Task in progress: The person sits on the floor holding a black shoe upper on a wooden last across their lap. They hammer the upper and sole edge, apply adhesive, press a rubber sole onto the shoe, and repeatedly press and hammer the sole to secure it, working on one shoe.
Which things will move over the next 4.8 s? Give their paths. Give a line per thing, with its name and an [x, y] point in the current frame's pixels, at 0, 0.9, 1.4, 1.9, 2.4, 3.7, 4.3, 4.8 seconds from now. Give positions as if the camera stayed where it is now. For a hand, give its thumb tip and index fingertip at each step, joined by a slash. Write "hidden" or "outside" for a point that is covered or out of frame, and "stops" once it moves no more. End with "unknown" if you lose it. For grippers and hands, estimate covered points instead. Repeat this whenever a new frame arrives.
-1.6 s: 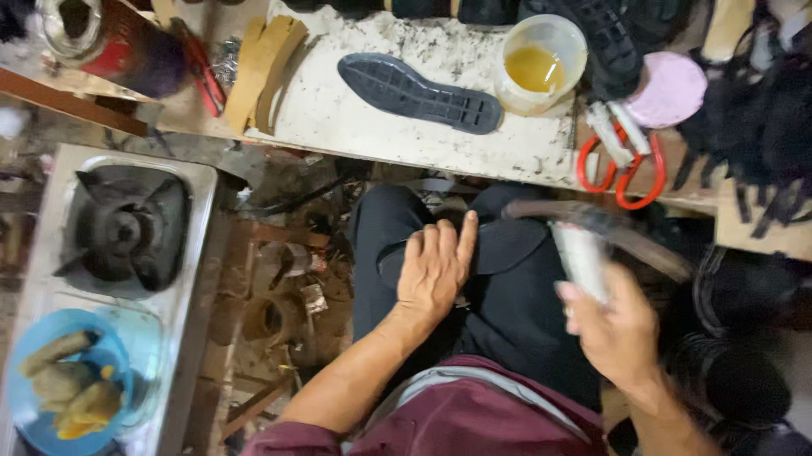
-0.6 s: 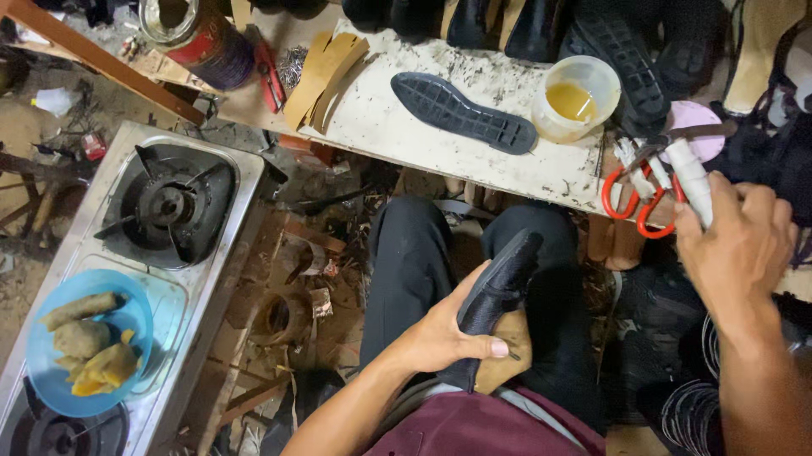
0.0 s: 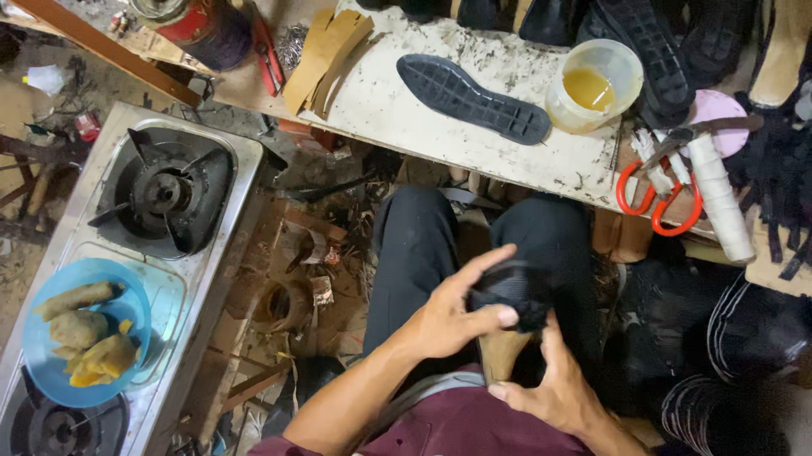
black soled shoe on wooden last: [505, 317] [446, 342] [460, 349] [458, 348] [457, 317] [522, 314] [526, 299] [528, 292]
left hand: [502, 316]/[507, 259] [397, 239]/[429, 231] [427, 246]/[463, 241] [427, 246]/[457, 244] [424, 234]/[434, 231] [482, 298]/[468, 234] [477, 354]/[485, 267] [475, 355]/[487, 263]
right hand: [500, 391]/[537, 294] [496, 425]/[488, 359] [482, 334]/[492, 319] [480, 335]/[488, 314] [472, 391]/[485, 318] [551, 348]/[510, 317] [544, 339]/[531, 294] [541, 341]/[538, 290]

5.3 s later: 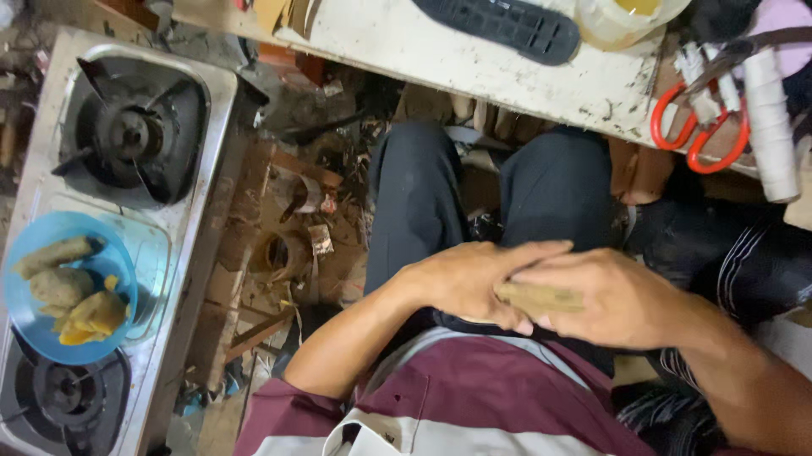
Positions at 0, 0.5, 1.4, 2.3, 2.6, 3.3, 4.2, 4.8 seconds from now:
hammer with white-wrapped handle: [766, 108] [766, 77] [601, 165] [575, 170] [565, 177] [589, 209] [585, 235] [628, 200]
black soled shoe on wooden last: [527, 299] [506, 252] [508, 258] [508, 264] stops
left hand: [519, 327]/[552, 237] [511, 207]/[499, 175] [521, 224]/[517, 183] [527, 234]/[518, 202] [532, 231]/[522, 198] [524, 228]/[516, 194] stops
right hand: [555, 305]/[531, 264] [736, 75]/[772, 41] [579, 232]/[575, 197] [564, 244]/[547, 205] [568, 245]/[547, 204] [564, 252]/[553, 214] [561, 258]/[551, 221] [574, 225]/[571, 204]

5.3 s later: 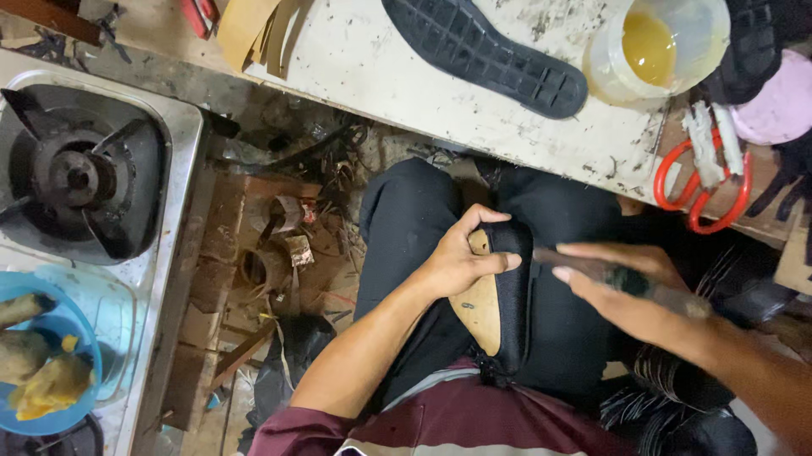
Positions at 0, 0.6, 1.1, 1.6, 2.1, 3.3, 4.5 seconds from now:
hammer with white-wrapped handle: [628, 281] [583, 325] [764, 164] [775, 185] stops
black soled shoe on wooden last: [497, 298] [495, 293] [489, 295] [495, 318] [499, 325] [477, 302] [578, 245]
left hand: [513, 261]/[507, 224] [516, 255]/[508, 220] [489, 254]/[486, 211] [498, 280]/[490, 231] [504, 291]/[499, 238] [427, 280]/[436, 193] [478, 346]/[475, 232]
right hand: [562, 280]/[559, 253] [562, 311]/[534, 262] [732, 169]/[770, 122] [557, 275]/[554, 247] [546, 289]/[542, 254] [534, 351]/[566, 362] [612, 318]/[623, 268]

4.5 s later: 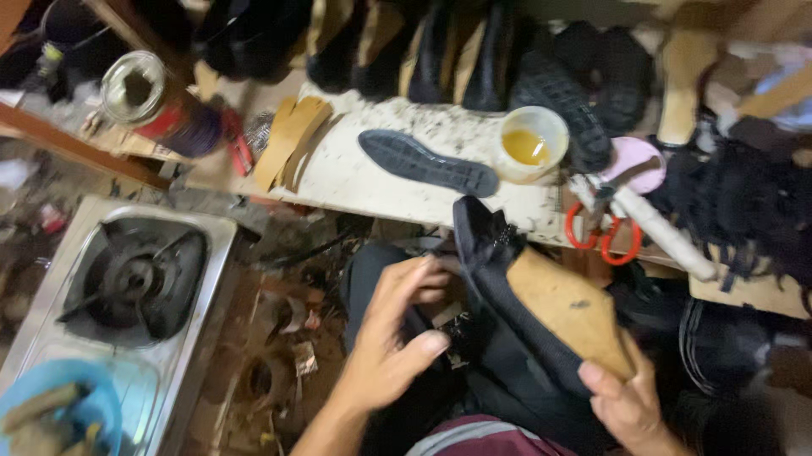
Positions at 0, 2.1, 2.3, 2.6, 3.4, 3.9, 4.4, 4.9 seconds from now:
black shoe upper on last with tan underside: hidden hidden hidden outside [478, 363] [483, 367] [471, 360] [468, 353]
black rubber sole: [428, 163] [428, 163] [428, 163] [428, 163] [428, 163] [428, 163] [428, 163] [417, 144]
left hand: [439, 347]/[425, 263] [442, 331]/[438, 319] [443, 331]/[436, 323] [446, 329]/[440, 319] [494, 352]/[468, 301] [462, 327]/[470, 317] [444, 308]/[449, 310] [424, 304]/[428, 289]

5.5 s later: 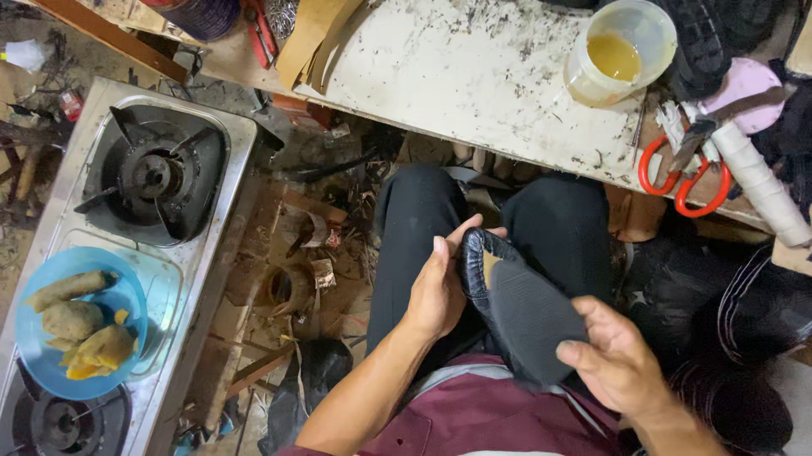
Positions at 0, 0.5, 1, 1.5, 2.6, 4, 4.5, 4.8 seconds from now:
black shoe upper on last with tan underside: [497, 298] [501, 312] [503, 315] [498, 315] [466, 323] [468, 336] [469, 317] [511, 268]
black rubber sole: [533, 317] [520, 323] [521, 320] [513, 336] [466, 348] [453, 353] [472, 346] [532, 302]
left hand: [438, 236]/[481, 218] [463, 257]/[493, 233] [472, 267]/[498, 241] [477, 298]/[486, 265] [426, 312]/[426, 300] [424, 327]/[427, 316] [412, 323]/[409, 314] [472, 338]/[466, 308]
right hand: [561, 346]/[552, 317] [537, 330]/[536, 311] [542, 331]/[539, 311] [530, 349]/[528, 331] [479, 354]/[482, 350] [466, 357]/[489, 365] [531, 363]/[524, 333] [568, 282]/[574, 240]

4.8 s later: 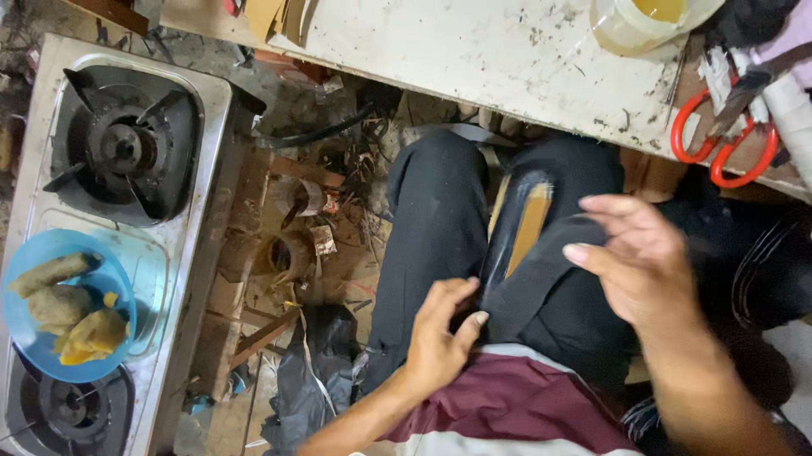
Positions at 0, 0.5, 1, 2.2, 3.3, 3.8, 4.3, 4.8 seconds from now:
black shoe upper on last with tan underside: [518, 241] [510, 243] [505, 259] [502, 249] [508, 300] [505, 302] [492, 306] [476, 307]
black rubber sole: [539, 279] [515, 285] [509, 304] [503, 283] [503, 322] [504, 318] [487, 317] [471, 316]
left hand: [475, 313]/[469, 283] [488, 240]/[491, 205] [498, 230]/[507, 195] [497, 249]/[487, 198] [508, 302]/[502, 270] [505, 318]/[489, 285] [485, 330]/[484, 285] [472, 325]/[472, 293]
right hand: [579, 257]/[589, 211] [541, 252]/[550, 223] [527, 292]/[539, 259] [522, 260]/[534, 242] [518, 309]/[540, 286] [512, 324]/[533, 302] [500, 329]/[518, 307] [486, 325]/[499, 308]

